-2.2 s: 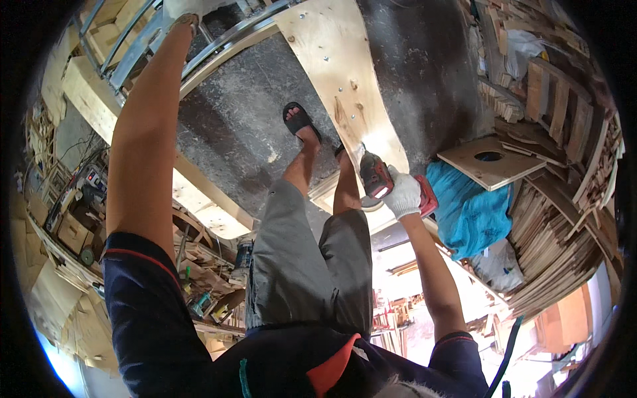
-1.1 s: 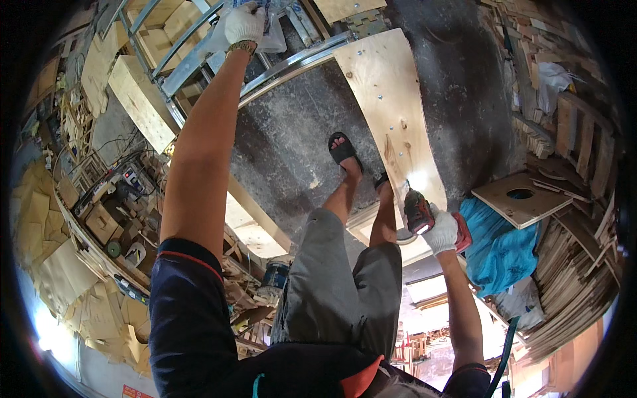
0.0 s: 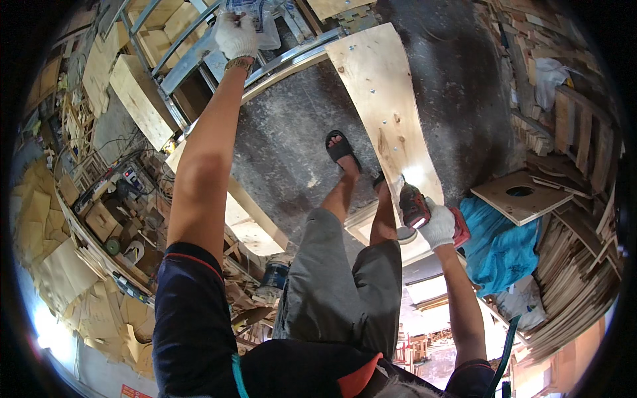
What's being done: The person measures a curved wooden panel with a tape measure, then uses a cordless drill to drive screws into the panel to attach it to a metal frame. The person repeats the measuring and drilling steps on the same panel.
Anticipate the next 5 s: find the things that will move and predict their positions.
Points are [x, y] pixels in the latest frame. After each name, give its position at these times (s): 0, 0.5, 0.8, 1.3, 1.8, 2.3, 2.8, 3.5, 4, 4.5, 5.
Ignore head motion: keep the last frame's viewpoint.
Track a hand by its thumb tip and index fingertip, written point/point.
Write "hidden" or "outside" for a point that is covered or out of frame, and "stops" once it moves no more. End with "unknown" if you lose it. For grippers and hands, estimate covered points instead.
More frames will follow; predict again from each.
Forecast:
red and black cordless drill: [426, 213] [417, 202] [422, 217] [429, 222] [427, 221] [426, 220] [421, 207] [424, 214] stops
left hand: [246, 16]/[239, 17] [339, 143]/[342, 141] [392, 181]/[395, 179] [400, 188]/[405, 185] [400, 189]/[402, 187] [403, 189]/[406, 189] [400, 182]/[405, 181] [402, 192]/[407, 191] [414, 214]/[413, 209] stops
right hand: [413, 219]/[425, 207] [417, 212]/[423, 201] [419, 232]/[421, 215] [428, 237]/[424, 226] [430, 235]/[422, 227] [441, 225]/[424, 219] [415, 227]/[420, 212] [416, 234]/[421, 223] [417, 233]/[423, 225] [419, 228]/[423, 221] [417, 226]/[424, 221]

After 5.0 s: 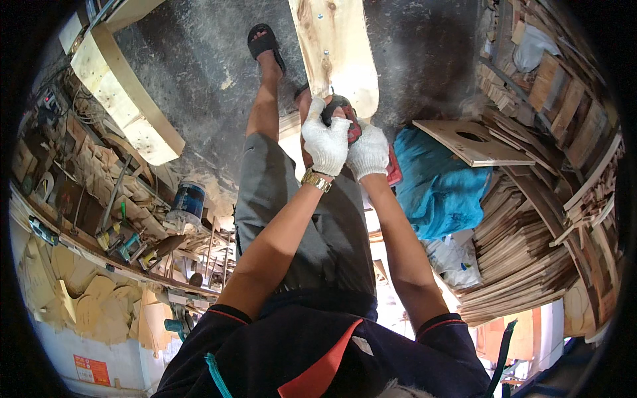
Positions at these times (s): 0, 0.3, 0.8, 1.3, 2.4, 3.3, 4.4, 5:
red and black cordless drill: [352, 129] [351, 124] [349, 107] [387, 140] [105, 221] [102, 282] stops
teal and black tape measure: hidden hidden hidden [110, 267] [110, 267] [110, 267] [110, 262] [173, 322]
left hand: [339, 110]/[332, 100] [338, 104]/[335, 97] [331, 104]/[312, 92] [214, 235]/[221, 232] [105, 266]/[111, 244] [95, 280]/[99, 277] [110, 241]/[106, 246] [177, 303]/[168, 302]
right hand: [342, 130]/[352, 127] [343, 127]/[352, 123] [350, 118]/[356, 112] [380, 137]/[389, 128] [111, 223]/[98, 213] [112, 249]/[103, 235] [147, 267]/[141, 254] [177, 313]/[176, 306]

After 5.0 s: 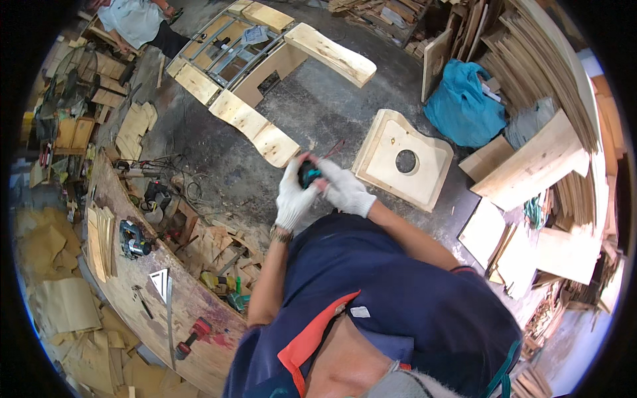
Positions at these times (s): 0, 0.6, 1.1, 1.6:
teal and black tape measure: [310, 174] [390, 132] [361, 53] [333, 34]
left hand: [317, 182]/[304, 157] [387, 138]/[393, 118] [370, 59]/[356, 35] [331, 32]/[326, 36]
right hand: [317, 182]/[315, 157] [402, 116]/[379, 115] [377, 45]/[358, 52] [336, 46]/[334, 35]

